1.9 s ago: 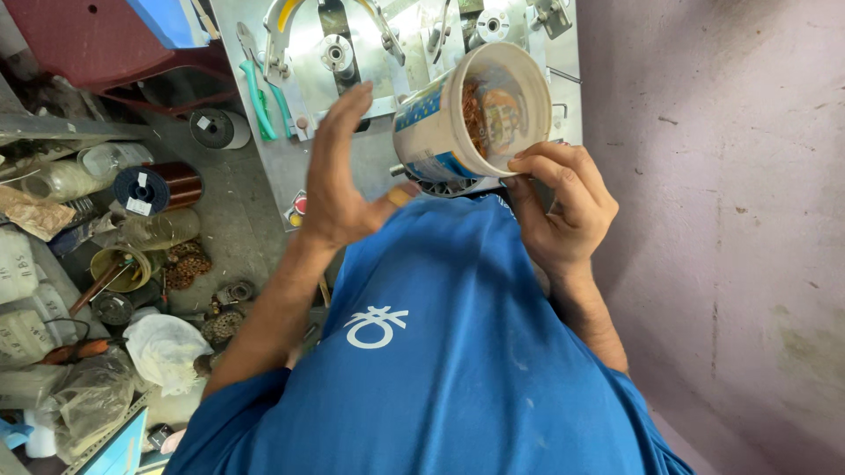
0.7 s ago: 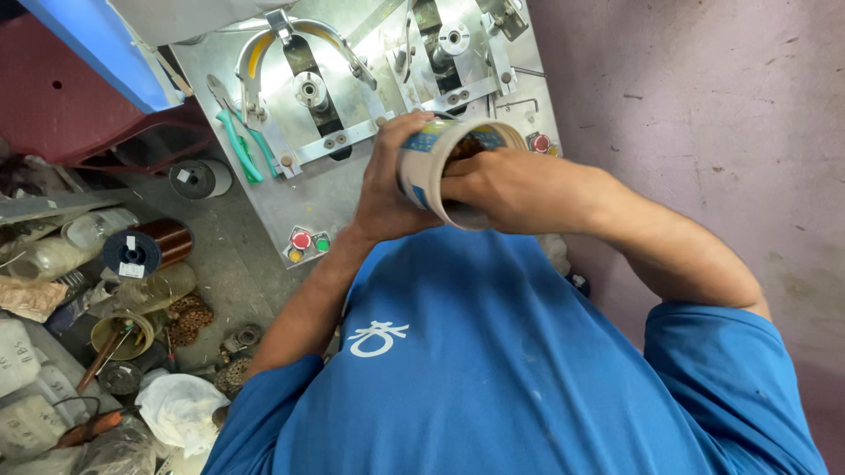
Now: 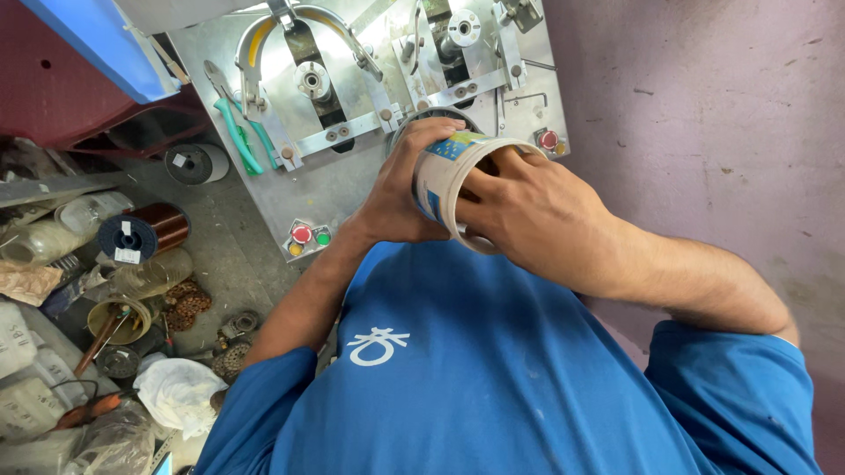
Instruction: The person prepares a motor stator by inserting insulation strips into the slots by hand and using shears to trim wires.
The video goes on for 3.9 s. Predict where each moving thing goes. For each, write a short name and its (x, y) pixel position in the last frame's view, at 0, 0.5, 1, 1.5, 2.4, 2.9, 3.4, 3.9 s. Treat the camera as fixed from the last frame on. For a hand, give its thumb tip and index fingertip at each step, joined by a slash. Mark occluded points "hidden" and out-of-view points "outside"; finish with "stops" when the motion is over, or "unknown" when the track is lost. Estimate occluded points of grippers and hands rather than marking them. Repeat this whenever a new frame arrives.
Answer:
white plastic tub with blue label: (473, 185) (472, 197) (476, 192) (472, 201) (470, 215) (471, 213) (473, 214) (469, 197)
left hand: (472, 228)/(448, 132) (466, 236)/(451, 144) (471, 232)/(452, 142) (472, 233)/(458, 152) (466, 246)/(456, 157) (466, 249)/(455, 159) (475, 231)/(453, 158) (480, 233)/(445, 149)
right hand: (474, 234)/(455, 200) (497, 259)/(473, 255) (499, 248)/(455, 231) (505, 249)/(462, 225) (532, 275)/(522, 267) (502, 268)/(467, 248) (452, 238)/(429, 218) (500, 246)/(459, 222)

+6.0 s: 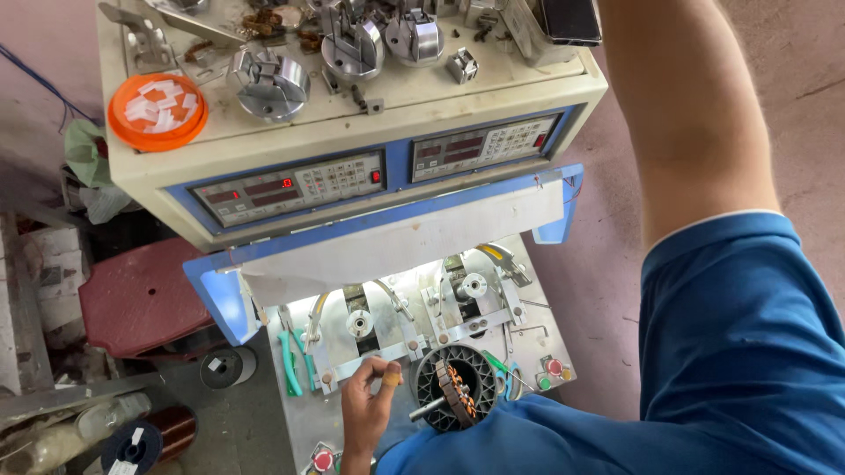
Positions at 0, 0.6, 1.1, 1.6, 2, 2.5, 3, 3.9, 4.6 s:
left hand: (396, 365)/(395, 376) (429, 369)/(420, 359) (399, 393)/(363, 349) (566, 419)/(596, 431) (660, 439)/(665, 449) (631, 410)/(632, 416) (578, 442)/(590, 434) outside (528, 450)/(562, 461)

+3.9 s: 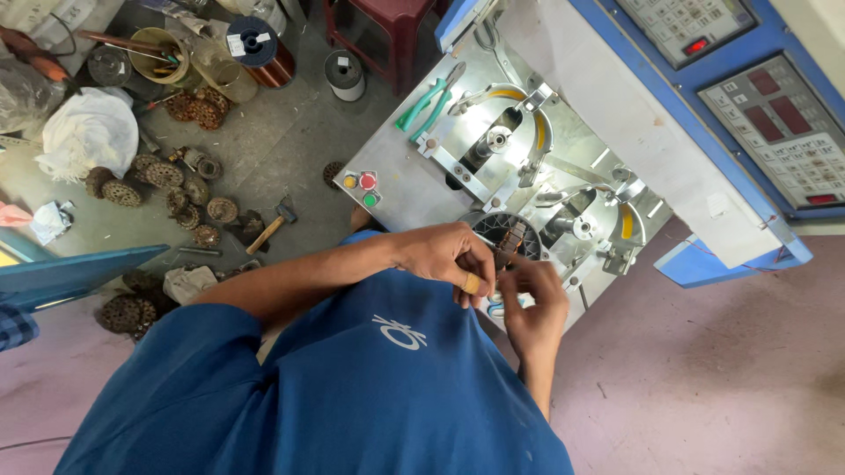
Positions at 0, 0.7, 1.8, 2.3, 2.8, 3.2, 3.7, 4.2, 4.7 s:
copper-wound stator with shaft: (510, 241) (510, 241) (510, 241) (510, 241) (537, 230) (553, 248) stops
left hand: (485, 291)/(486, 296) (493, 234)/(498, 268) (485, 218)/(504, 209) (466, 223)/(494, 199) (504, 239)/(523, 214) (484, 239)/(486, 235) (441, 164)/(446, 150) (458, 211)/(467, 196) (289, 247)/(282, 233)
right hand: (507, 278)/(512, 260) (511, 264)/(504, 253) (501, 228)/(507, 221) unknown

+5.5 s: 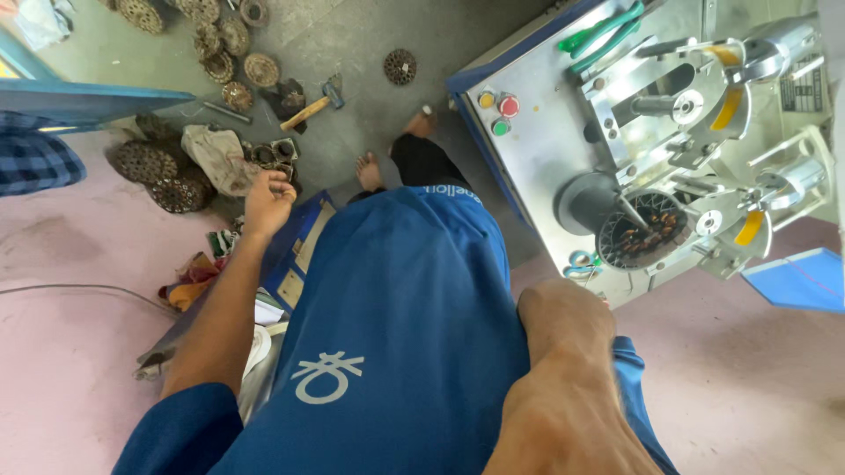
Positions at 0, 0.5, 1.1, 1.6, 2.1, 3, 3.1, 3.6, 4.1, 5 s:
small round cup of white insulation pieces: hidden hidden hidden hidden hidden hidden hidden outside outside (600, 258)
left hand: (288, 191)/(280, 175) (295, 157)/(283, 141) (301, 132)/(292, 127) (303, 120)/(294, 116) (323, 112)/(339, 121) outside outside outside unknown
right hand: outside (670, 265)/(685, 233) (722, 84)/(664, 8) outside (495, 122)/(503, 130) (535, 29)/(529, 44) (545, 22)/(538, 40) (576, 63)/(566, 90) (486, 122)/(471, 129) (505, 355)/(507, 352)

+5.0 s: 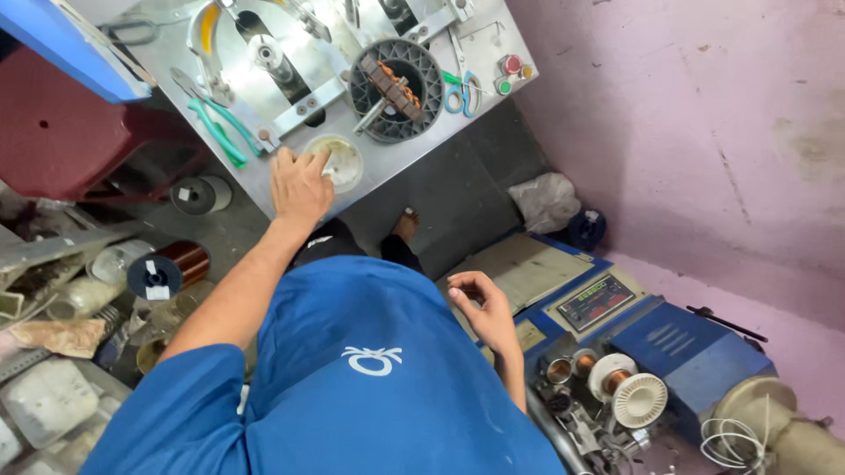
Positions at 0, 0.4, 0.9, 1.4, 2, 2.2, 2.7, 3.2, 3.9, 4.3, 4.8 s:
copper-wound stator with shaft: (391, 87) (391, 87) (391, 87) (429, 111) (436, 102) (435, 106) (430, 111) (429, 113) (422, 111) (418, 111) (409, 110)
small white insulation strip: hidden hidden (400, 143) (403, 121) (408, 115) stops
left hand: (329, 173)/(330, 155) (353, 165)/(349, 164) (396, 145)/(390, 132) (402, 119)/(368, 109) (404, 121)/(376, 116) (404, 122)/(377, 114) (398, 124)/(369, 112) (400, 123)/(373, 109) (401, 120)/(377, 110) (401, 121)/(376, 110) (403, 117)/(375, 103)
right hand: (452, 288)/(454, 280) (470, 253)/(468, 241) (455, 149)/(454, 140) (420, 115)/(422, 100) (414, 112)/(424, 89) (415, 114)/(426, 92) (423, 108)/(430, 96) (440, 125)/(441, 111) (438, 130)/(441, 112) (439, 131)/(442, 113) (468, 102)/(473, 95)

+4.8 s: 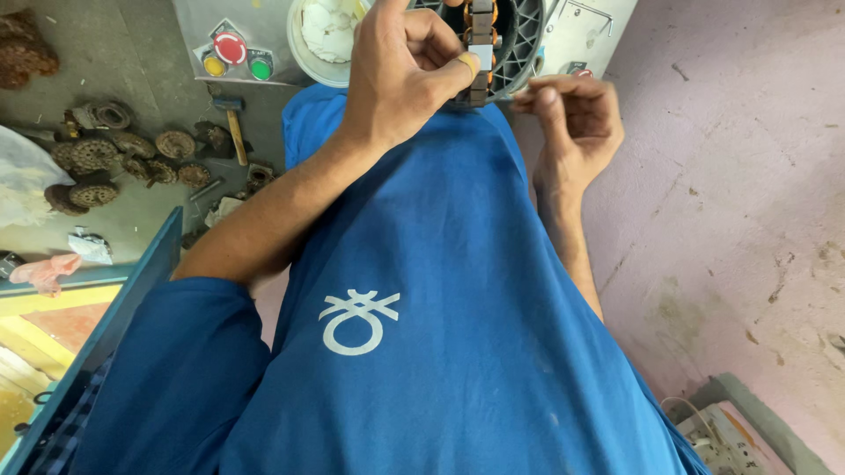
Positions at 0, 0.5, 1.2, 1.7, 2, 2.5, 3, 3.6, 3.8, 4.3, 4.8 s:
copper-wound stator with shaft: (481, 40) (458, 36) (474, 46) (474, 52) (477, 55) (486, 57) (486, 54) (484, 58) stops
green-handled screwdriver: (546, 102) (546, 102) (612, 86) (564, 112) (534, 115) (562, 108) (573, 105) (598, 106) (594, 80) (587, 29) (568, 18)
small white insulation strip: (482, 57) (370, 30) hidden hidden hidden hidden hidden hidden hidden hidden hidden
left hand: (474, 53)/outside (359, 23)/(372, 5) (409, 48)/(416, 15) (448, 63)/(438, 41) (460, 66)/(452, 38) (464, 72)/(489, 25) (462, 75)/(494, 21) (457, 68)/(498, 24) (462, 63)/(498, 24) (468, 71)/(490, 33) (461, 72)/(486, 35)
right hand: (548, 90)/(558, 86) (512, 47)/(529, 33) (589, 89)/(662, 67) (521, 96)/(615, 108) (509, 92)/(553, 139) (528, 93)/(580, 134) (535, 87)/(595, 113) (546, 79)/(644, 77) (544, 73)/(658, 51) (536, 37)/outside (524, 41)/outside

